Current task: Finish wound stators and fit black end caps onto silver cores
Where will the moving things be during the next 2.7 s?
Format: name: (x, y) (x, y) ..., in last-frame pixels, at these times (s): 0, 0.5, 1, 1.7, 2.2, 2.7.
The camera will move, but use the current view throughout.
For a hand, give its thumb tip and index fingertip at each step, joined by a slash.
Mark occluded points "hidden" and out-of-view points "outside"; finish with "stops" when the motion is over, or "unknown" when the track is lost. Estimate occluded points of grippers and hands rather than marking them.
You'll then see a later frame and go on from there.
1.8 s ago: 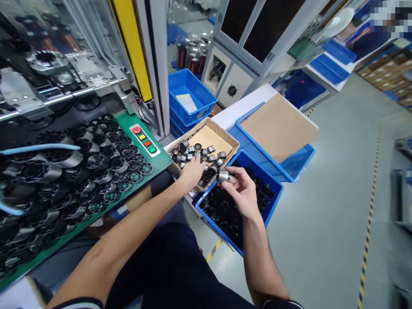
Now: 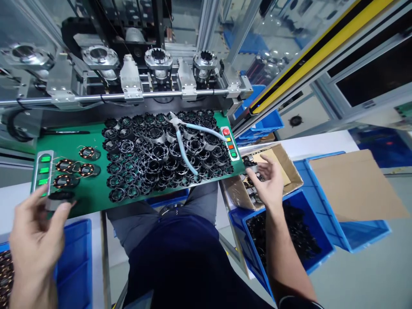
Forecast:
silver core with black end caps: (250, 162) (247, 167) (247, 85) (102, 51) (106, 52) (102, 54)
silver core with black end caps: (61, 200) (75, 204) outside (28, 48) (40, 52) (31, 58)
left hand: (78, 202)/(41, 181) (88, 201)/(70, 179) outside (36, 59)/(31, 42) (41, 61)/(40, 47) (55, 80)/(28, 41)
right hand: (246, 168)/(256, 159) (238, 166)/(246, 160) (238, 101)/(255, 59) (107, 61)/(99, 47) (109, 63)/(102, 47) (102, 69)/(93, 48)

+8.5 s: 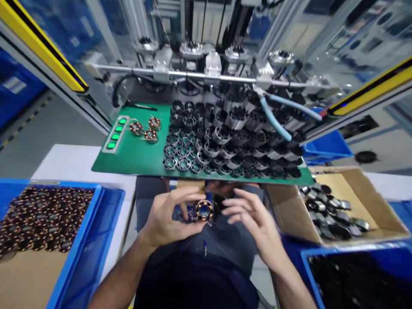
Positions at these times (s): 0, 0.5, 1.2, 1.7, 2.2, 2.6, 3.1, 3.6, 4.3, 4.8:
copper-wound stator: (203, 210) (216, 207) (214, 196) (219, 205) (220, 208) (207, 207) (200, 212) (200, 211) (201, 220) (211, 228)
right hand: (243, 210)/(238, 193) (216, 209)/(212, 197) (213, 197)/(216, 189) (220, 205)/(217, 194) (219, 206)/(216, 194) (205, 207)/(210, 190) (229, 195)/(229, 198) (211, 209)/(213, 209) (211, 220)/(211, 221) (228, 223)/(228, 227)

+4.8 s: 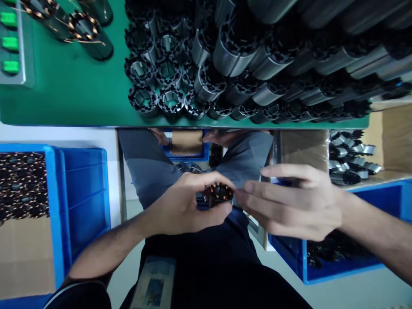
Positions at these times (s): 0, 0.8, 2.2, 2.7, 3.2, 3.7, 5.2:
copper-wound stator: (218, 194) hidden (107, 85) (107, 83) stops
copper-wound stator: (89, 33) (89, 33) (89, 33) (104, 100) (234, 179) (245, 167) (216, 184)
left hand: (232, 204)/(236, 195) (221, 194)/(231, 196) (87, 67)/(75, 50) (126, 110)/(90, 66) unknown
right hand: (256, 201)/(245, 196) (251, 224)/(258, 208) unknown

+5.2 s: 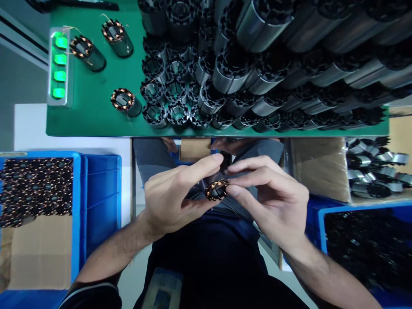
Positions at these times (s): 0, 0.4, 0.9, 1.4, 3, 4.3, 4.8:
copper-wound stator: (216, 189) (222, 190) (215, 184) (211, 189) hidden (219, 212) (92, 100)
left hand: (229, 194)/(230, 163) (232, 191)/(237, 164) (236, 184)/(222, 169) (232, 187)/(222, 177) unknown
right hand: (218, 191)/(229, 186) (229, 191)/(238, 170) (225, 203)/(234, 187) (228, 186)/(228, 168) (237, 224)/(257, 227) unknown

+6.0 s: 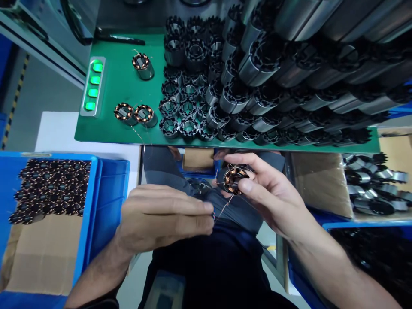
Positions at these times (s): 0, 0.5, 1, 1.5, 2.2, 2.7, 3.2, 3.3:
copper-wound stator: (237, 179) (235, 184) (232, 195) (225, 195) (213, 192) (205, 184) (207, 189) (208, 190)
left hand: (210, 225)/(210, 227) (205, 187)/(198, 177) (213, 186)/(212, 186) (212, 184)/(209, 190) (224, 197)/(223, 184) (232, 194)/(210, 173) (232, 195)/(216, 177) (230, 193)/(216, 181)
right hand: (233, 181)/(223, 162) (235, 190)/(234, 156) (228, 203)/(228, 171) (223, 202)/(222, 171) (234, 178)/(237, 176) (224, 187)/(225, 189) (228, 185)/(229, 184) (225, 187)/(225, 173)

